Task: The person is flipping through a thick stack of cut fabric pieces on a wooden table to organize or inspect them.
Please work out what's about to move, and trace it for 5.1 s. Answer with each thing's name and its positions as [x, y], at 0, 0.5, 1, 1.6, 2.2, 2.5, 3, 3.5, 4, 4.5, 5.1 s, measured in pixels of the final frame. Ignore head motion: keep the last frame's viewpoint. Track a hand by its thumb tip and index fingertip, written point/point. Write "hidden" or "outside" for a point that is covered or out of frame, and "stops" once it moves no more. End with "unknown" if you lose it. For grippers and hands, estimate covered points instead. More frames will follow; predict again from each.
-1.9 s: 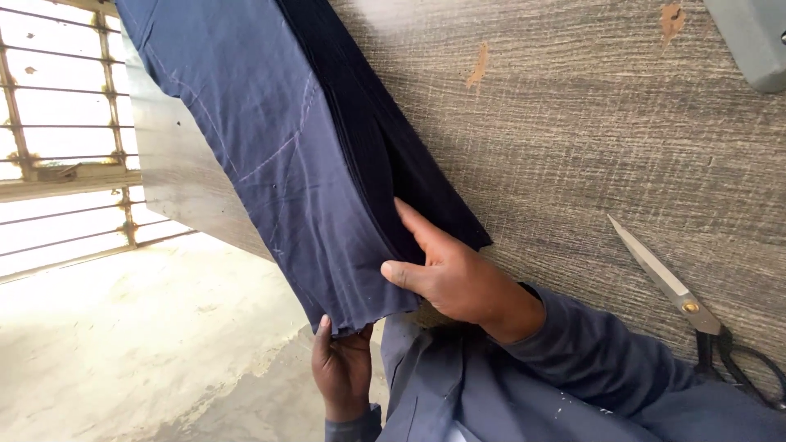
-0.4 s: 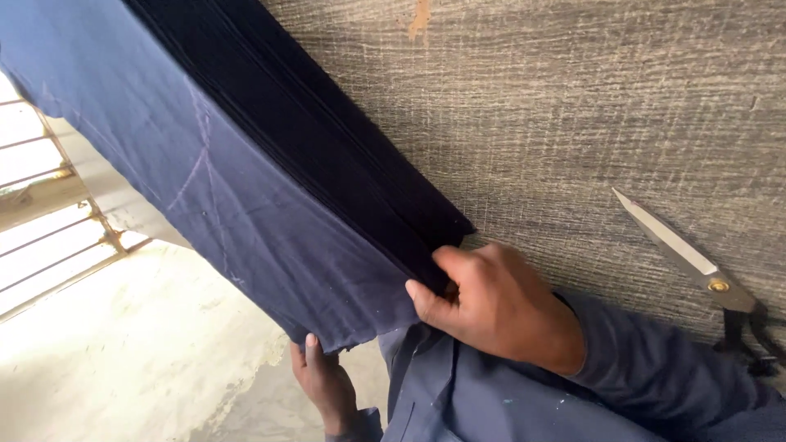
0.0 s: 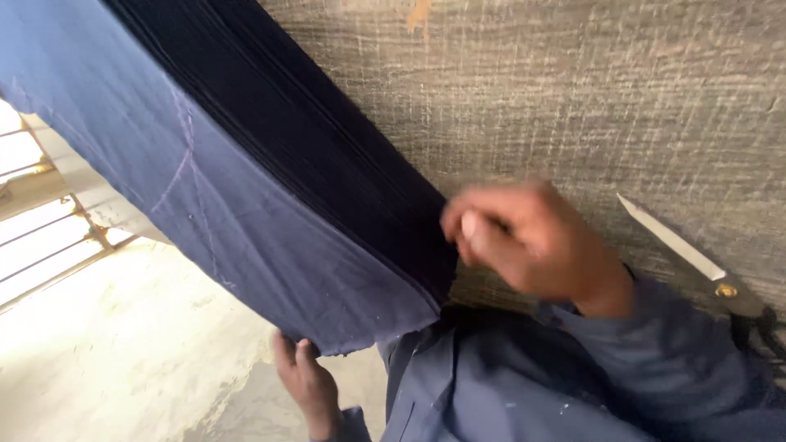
stack of navy fabric pieces: [215, 141] [215, 135] [209, 136] [207, 129] [189, 122] [181, 114] [174, 112] [176, 114] [181, 115] [166, 118] [135, 135]
left hand: [302, 346]/[300, 331] [269, 303]/[285, 309] [269, 304]/[284, 309] [269, 304]/[283, 306] [270, 306]/[282, 299] [266, 306]/[281, 298] [263, 306]/[276, 297] [263, 306]/[267, 291] [265, 307]/[267, 290] [265, 308]/[272, 293] [268, 311]/[271, 297]
right hand: [458, 227]/[457, 248] [416, 202]/[371, 197] [392, 187]/[349, 175] [373, 173]/[335, 158] [302, 104]/[238, 75] [280, 90]/[215, 62] [259, 80]/[188, 49] [235, 70]/[208, 69] [208, 61]/[208, 52] [200, 79]/[227, 102] [308, 333]/[327, 235]

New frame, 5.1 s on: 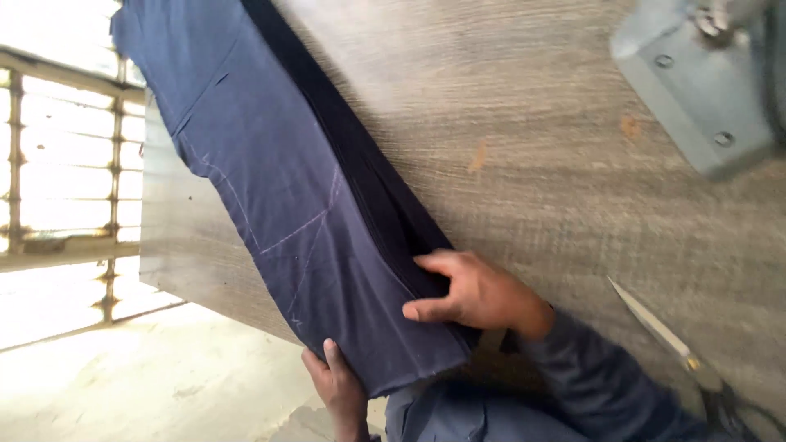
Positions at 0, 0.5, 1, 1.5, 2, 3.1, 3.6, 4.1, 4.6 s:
stack of navy fabric pieces: [313, 184] [319, 198] [356, 163] [322, 180] [332, 186] [336, 198] [324, 206] [331, 214] [336, 211]
left hand: [325, 344]/[323, 340] [352, 432]/[382, 425] unknown
right hand: [407, 313]/[414, 268] [412, 341]/[424, 283] [379, 356]/[370, 274] [400, 343]/[391, 264] [415, 337]/[406, 264] [445, 321]/[440, 278] [444, 335]/[459, 307] [462, 313]/[457, 328] [476, 305]/[488, 324]

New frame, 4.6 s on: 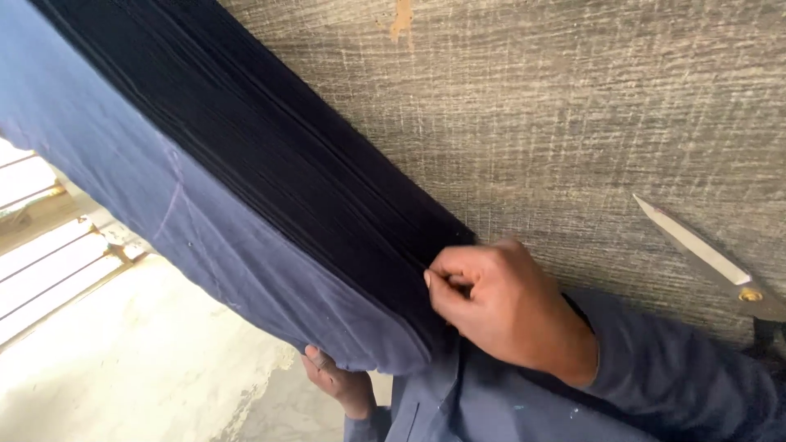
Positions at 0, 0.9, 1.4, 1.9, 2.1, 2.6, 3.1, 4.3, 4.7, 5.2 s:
stack of navy fabric pieces: [209, 160] [208, 164] [204, 181] [191, 186] [193, 175] [202, 162] [210, 161] [200, 149] [190, 156] [197, 150]
left hand: [306, 351]/[330, 358] [307, 352]/[331, 359] [313, 408]/[337, 397] [297, 376]/[304, 338] [297, 378]/[300, 340] [333, 375]/[339, 376] [317, 358]/[328, 360] [260, 304]/[223, 290] [259, 302]/[221, 289] [262, 296]/[222, 285]
right hand: [429, 273]/[447, 299] [402, 315]/[401, 292] [332, 415]/[357, 341] [373, 382]/[401, 370] [395, 359]/[429, 360] [394, 352]/[460, 349] [444, 355]/[483, 316] [411, 225]/[364, 221] [397, 245]/[339, 234] [389, 205]/[334, 178]

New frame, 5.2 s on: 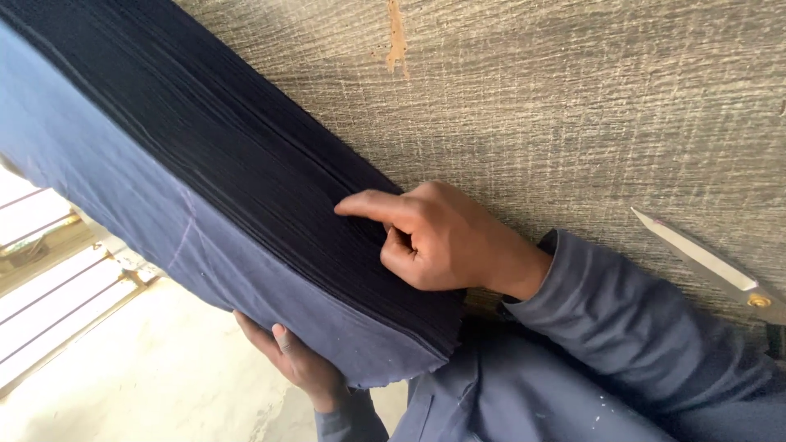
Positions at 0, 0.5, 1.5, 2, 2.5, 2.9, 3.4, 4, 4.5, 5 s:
stack of navy fabric pieces: [209, 190] [205, 190] [205, 190] [194, 192] [181, 194] [186, 200] [190, 191] [194, 192] [196, 235] [166, 340]
left hand: [274, 325]/[235, 313] [275, 325]/[236, 311] [275, 320]/[237, 308] [274, 325]/[235, 313] [274, 333]/[236, 317] [276, 333]/[239, 317] [276, 331]/[237, 316] [276, 332]/[235, 315] [274, 342]/[239, 324] [344, 405]/[356, 395]
right hand: [392, 235]/[338, 212] [380, 227]/[322, 210] [336, 189]/[270, 172] [344, 206]/[286, 199] [346, 253]/[412, 235] [393, 320]/[394, 283] [404, 233]/[363, 228] [381, 268]/[387, 251] [363, 423]/[388, 332] outside/[352, 426]

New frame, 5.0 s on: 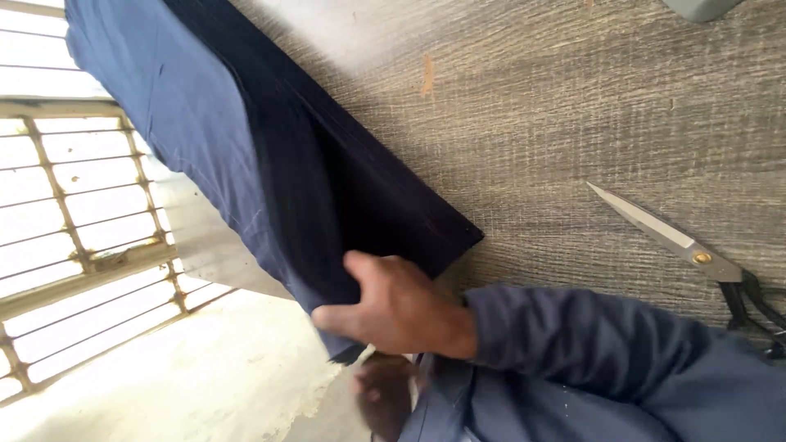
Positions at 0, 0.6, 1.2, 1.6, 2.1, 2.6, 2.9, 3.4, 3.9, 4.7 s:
stack of navy fabric pieces: [270, 172] [277, 161] [299, 152] [297, 155] [293, 160] [292, 152] [280, 144] [277, 127] [277, 119] [253, 148]
left hand: [351, 385]/[363, 375] [320, 356]/[343, 374] [336, 353]/[358, 352] [348, 350]/[347, 334] [335, 355]/[350, 335] [273, 327]/[258, 317] [319, 264]/[285, 250] [319, 252]/[287, 241] [318, 243]/[287, 236] [320, 273]/[287, 258]
right hand: [320, 314]/[360, 299] [351, 287]/[363, 236] [391, 269]/[419, 264] [411, 262]/[465, 261] [412, 266]/[461, 263] [421, 164]/[421, 166] [365, 141]/[340, 128] [342, 115]/[307, 99] [341, 118]/[302, 104] [341, 196]/[398, 190]

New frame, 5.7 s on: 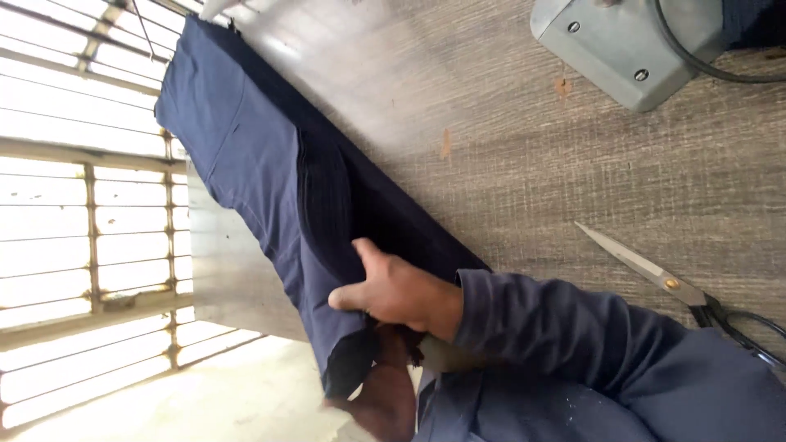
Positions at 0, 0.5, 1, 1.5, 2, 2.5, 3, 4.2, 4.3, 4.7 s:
stack of navy fabric pieces: [301, 190] [289, 182] [308, 185] [318, 184] [322, 182] [330, 187] [333, 188] [347, 177] stops
left hand: [328, 403]/[366, 329] [295, 371]/[294, 366] [267, 382]/[283, 351] [259, 383]/[280, 349] [317, 365]/[326, 341] [342, 366]/[351, 349] [359, 353]/[384, 361] [348, 283]/[322, 278] [348, 280]/[323, 276] [349, 276]/[324, 273]
right hand: [334, 297]/[342, 258] [301, 271]/[316, 228] [353, 259]/[339, 236] [366, 258]/[353, 237] [374, 263]/[387, 228] [397, 267]/[405, 234] [423, 271]/[438, 260] [424, 246]/[432, 258] [426, 245]/[437, 255] [447, 238]/[459, 242]

